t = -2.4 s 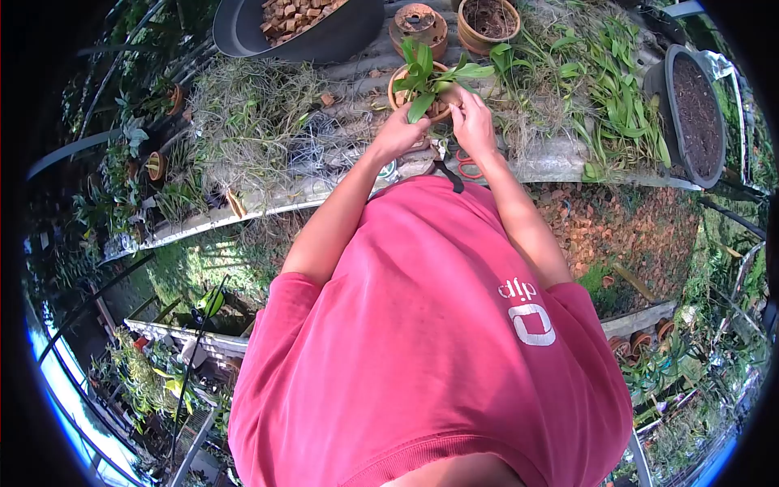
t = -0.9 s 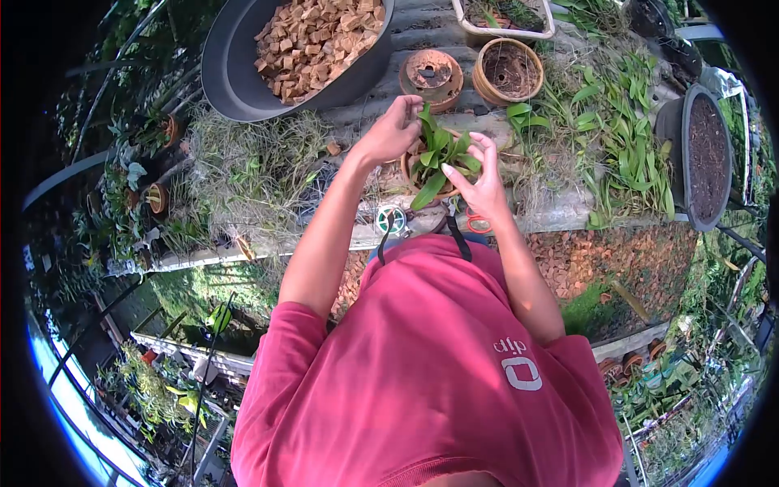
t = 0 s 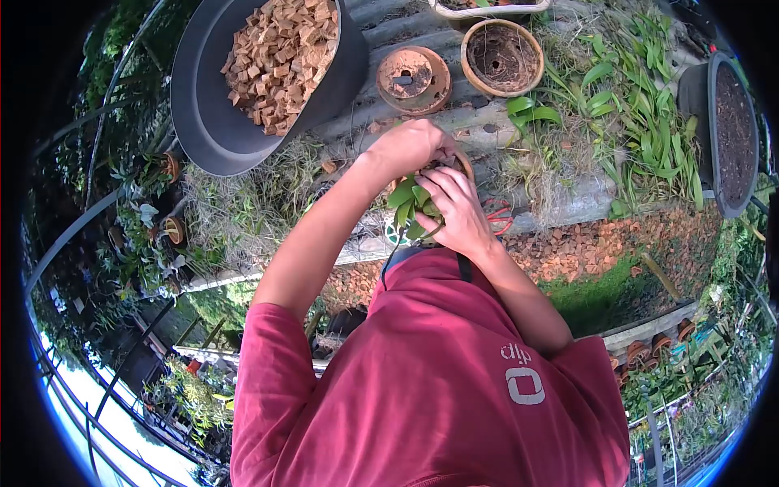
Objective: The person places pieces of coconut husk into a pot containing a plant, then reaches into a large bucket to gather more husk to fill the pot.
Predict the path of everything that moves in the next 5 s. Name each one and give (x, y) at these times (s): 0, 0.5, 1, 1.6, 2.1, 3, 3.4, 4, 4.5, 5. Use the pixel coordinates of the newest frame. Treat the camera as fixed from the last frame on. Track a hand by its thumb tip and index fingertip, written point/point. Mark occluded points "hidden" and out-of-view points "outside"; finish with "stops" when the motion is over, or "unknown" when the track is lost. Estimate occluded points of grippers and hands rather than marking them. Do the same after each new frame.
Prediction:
green leafy orchid plant: (414, 201) (433, 187) (429, 186) (429, 186) (429, 186) (421, 165) (423, 164) (428, 176) (433, 172) (423, 184)
left hand: (441, 156)/(445, 150) (448, 138)/(441, 129) (369, 156)/(378, 164) (379, 192)/(364, 165) (406, 141)/(407, 124) (434, 180)/(427, 177) (435, 189)/(437, 168) (435, 205)/(435, 190) (430, 196)/(424, 177) (410, 227)/(417, 191)
right hand: (417, 217)/(421, 179) (440, 198)/(475, 151) (457, 180)/(482, 138) (435, 139)/(434, 121) (454, 150)/(445, 140) (435, 148)/(433, 138) (436, 141)/(435, 134) (446, 159)/(443, 143) (447, 148)/(452, 141) (442, 153)/(438, 139)

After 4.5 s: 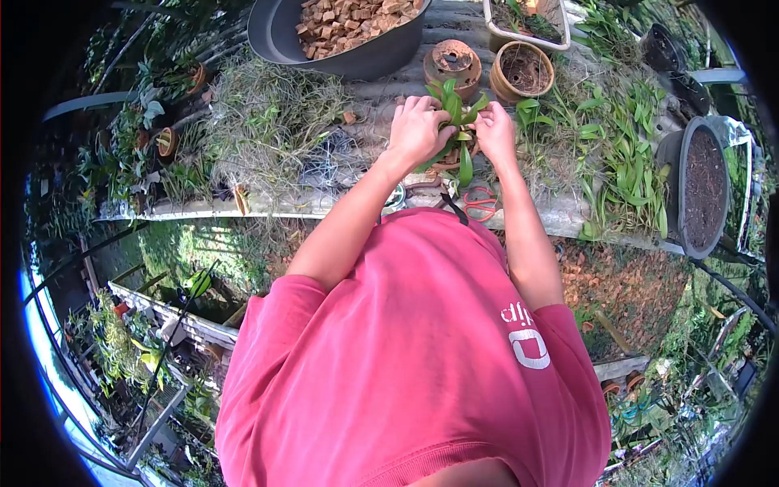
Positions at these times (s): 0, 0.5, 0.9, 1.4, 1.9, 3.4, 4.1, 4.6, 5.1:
green leafy orchid plant: (456, 118) (449, 121) (449, 126) (447, 133) (445, 134) (451, 138) (450, 131) stops
left hand: (448, 134)/(448, 119) (427, 148)/(442, 121) (435, 112)/(440, 104) (433, 134)/(441, 127) (430, 143)/(437, 135) (428, 141)/(437, 133) (399, 88)/(409, 73) (346, 35)/(344, 30) (343, 57)/(342, 40)
right hand: (469, 109)/(474, 108) (465, 112)/(464, 103) (466, 113)/(474, 99) (462, 129)/(476, 104) (465, 127)/(475, 107) (459, 133)/(457, 122) (464, 115)/(465, 85) (372, 6)/(367, 2) (379, 39)/(363, 33)

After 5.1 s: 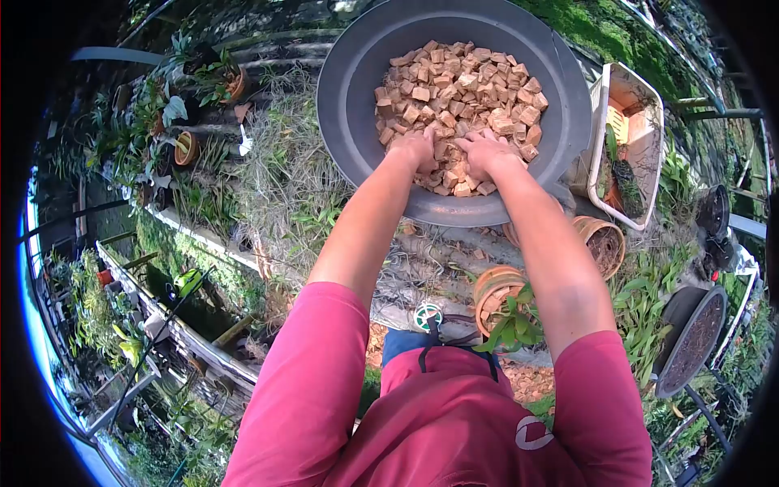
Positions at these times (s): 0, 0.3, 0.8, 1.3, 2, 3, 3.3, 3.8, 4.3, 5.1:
handful of coconut husk pieces: (446, 152) (454, 147) (464, 139) (468, 143) (469, 130) (553, 298) (534, 318) (527, 288) (497, 279) (495, 293)
left hand: (426, 163)/(428, 131) (445, 160)/(442, 122) (458, 158)/(463, 130) (465, 167)/(465, 142) (461, 141)/(453, 135) (576, 298)/(558, 300) (559, 305)/(553, 316) (536, 281)/(541, 281) (506, 265)/(512, 267) (508, 302)/(512, 294)
right hand: (479, 165)/(459, 141) (480, 152)/(467, 130) (482, 134)/(478, 128) (481, 140)/(485, 128) (489, 126)/(486, 102) (560, 289)/(561, 275) (549, 313)/(548, 296) (555, 280)/(556, 264) (546, 295)/(556, 261) (504, 346)/(514, 329)

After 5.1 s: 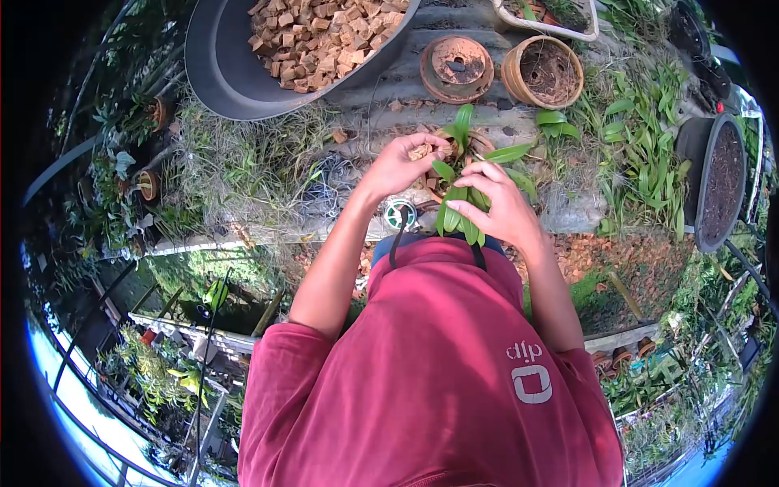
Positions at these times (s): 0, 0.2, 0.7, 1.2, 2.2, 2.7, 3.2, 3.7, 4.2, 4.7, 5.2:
left hand: (443, 155)/(448, 147) (442, 166)/(444, 153) (445, 169)/(451, 159) (440, 170)/(441, 153) (445, 165)/(455, 156) (449, 170)/(449, 166) (444, 172)/(452, 150) (450, 177)/(458, 156) (443, 177)/(455, 160) (443, 174)/(452, 153) (431, 168)/(440, 141)
right hand: (455, 207)/(462, 183) (451, 208)/(465, 175) (455, 205)/(467, 157) (444, 179)/(464, 149) (472, 200)/(469, 188) (470, 200)/(466, 188) (470, 202)/(466, 190) (471, 198)/(466, 186) (473, 197)/(470, 184) (474, 189)/(472, 177) (485, 186)/(470, 164)

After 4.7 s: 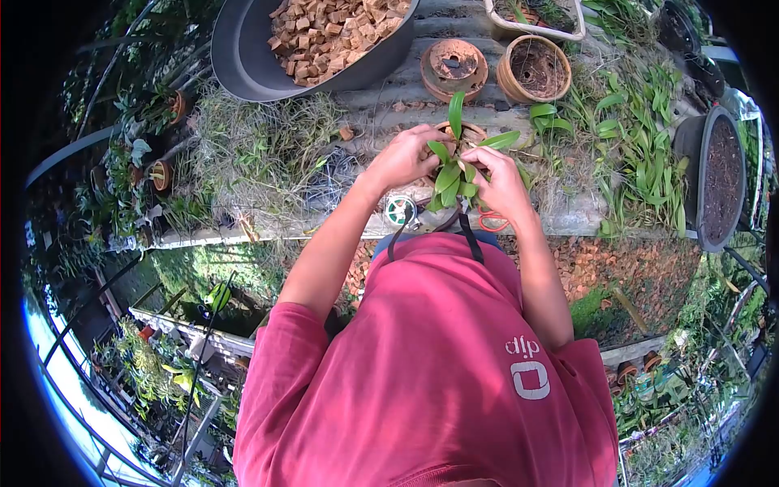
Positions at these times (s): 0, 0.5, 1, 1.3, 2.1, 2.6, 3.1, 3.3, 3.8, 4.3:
left hand: (438, 157)/(447, 139) (426, 152)/(436, 128) (422, 147)/(427, 127) (431, 140)/(424, 124) (436, 129)/(435, 120) (439, 130)/(436, 117) (442, 133)/(437, 127) (443, 137)/(439, 130) (440, 136)/(442, 127) (443, 141)/(445, 129)
right hand: (467, 169)/(465, 158) (478, 168)/(463, 146) (467, 141)/(471, 115) (455, 127)/(458, 116) (462, 142)/(456, 128) (457, 137)/(458, 126) (464, 142)/(468, 133) (465, 142)/(468, 133) (465, 137)/(463, 132) (469, 143)/(466, 138)

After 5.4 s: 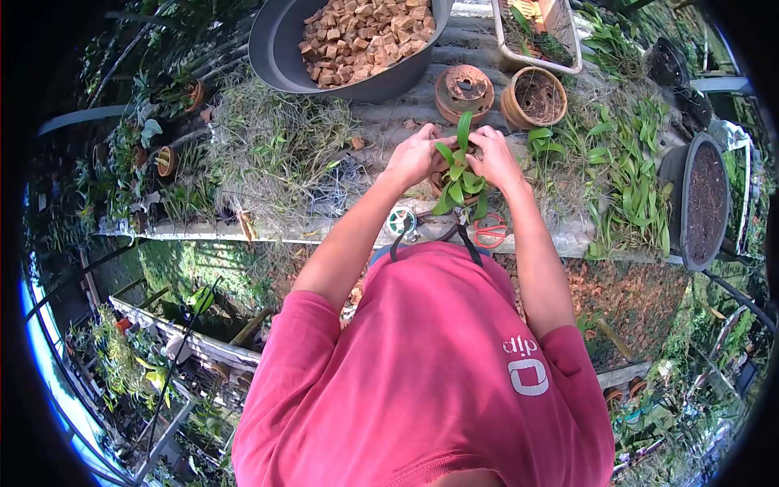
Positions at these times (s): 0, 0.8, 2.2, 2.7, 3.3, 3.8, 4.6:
left hand: (444, 159)/(454, 142) (432, 166)/(451, 147) (430, 165)/(435, 149) (419, 158)/(417, 150) (429, 203)/(434, 197) (442, 192)/(453, 175) (447, 189)/(457, 174)
right hand: (467, 152)/(467, 137) (466, 154)/(469, 146) (503, 158)/(508, 142) (512, 192)/(516, 184) (474, 219)/(488, 205) (473, 202)/(475, 188) (494, 192)/(484, 176)

